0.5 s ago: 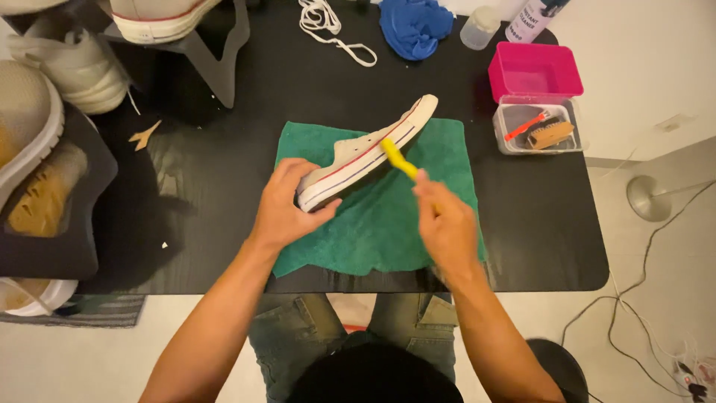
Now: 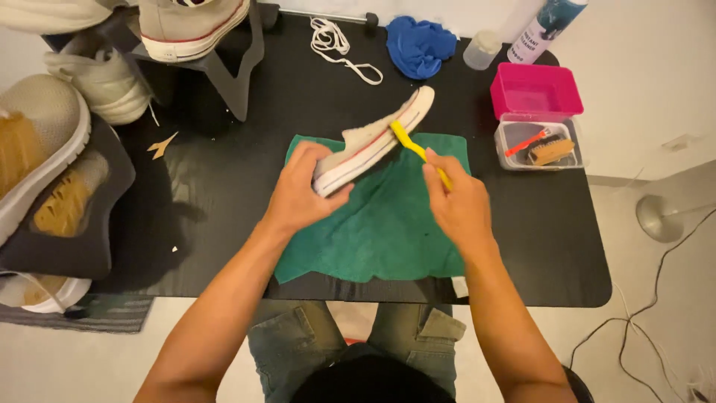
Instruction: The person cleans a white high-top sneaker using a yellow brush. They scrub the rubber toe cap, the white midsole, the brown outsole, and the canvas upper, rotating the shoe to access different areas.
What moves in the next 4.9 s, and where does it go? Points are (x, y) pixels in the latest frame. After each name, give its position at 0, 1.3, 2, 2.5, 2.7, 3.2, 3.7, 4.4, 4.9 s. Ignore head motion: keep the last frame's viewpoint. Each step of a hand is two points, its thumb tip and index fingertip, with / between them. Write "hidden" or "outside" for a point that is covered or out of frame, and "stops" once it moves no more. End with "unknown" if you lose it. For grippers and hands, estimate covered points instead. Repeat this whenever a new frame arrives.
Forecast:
white canvas sneaker with red stripe: (373, 146) (385, 118) (387, 116) (388, 121) (382, 118) (387, 119) (387, 121) (388, 123) (383, 119)
yellow brush: (420, 152) (388, 155) (387, 152) (418, 132) (403, 140) (417, 131) (438, 118) (384, 164) (404, 141)
left hand: (346, 183)/(332, 159) (358, 159)/(350, 127) (356, 160)/(353, 126) (355, 162)/(355, 129) (355, 161)/(351, 127) (358, 163)/(355, 130) (360, 163)/(357, 133) (359, 164)/(358, 135) (359, 160)/(352, 129)
right hand: (428, 172)/(429, 167) (400, 164)/(397, 163) (394, 163)/(394, 160) (425, 142)/(422, 140) (406, 152)/(408, 147) (424, 144)/(423, 140) (441, 128)/(439, 124) (393, 171)/(391, 169) (407, 158)/(407, 149)

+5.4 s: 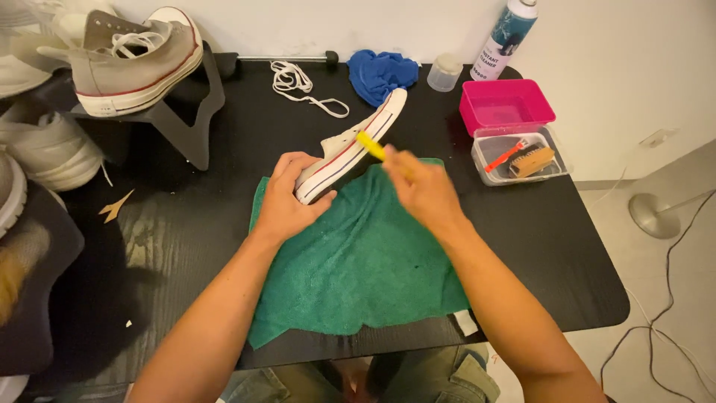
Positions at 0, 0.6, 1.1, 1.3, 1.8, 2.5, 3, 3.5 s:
yellow brush: (384, 156) (380, 165) (377, 168) (403, 145) (398, 148) (393, 150) (378, 171) (373, 177)
right hand: (386, 169)/(387, 163) (387, 178)/(387, 173) (383, 179)/(383, 172) (406, 156)/(408, 152) (402, 158)/(405, 154) (398, 163)/(398, 154) (385, 181)/(389, 181) (378, 180)/(396, 201)

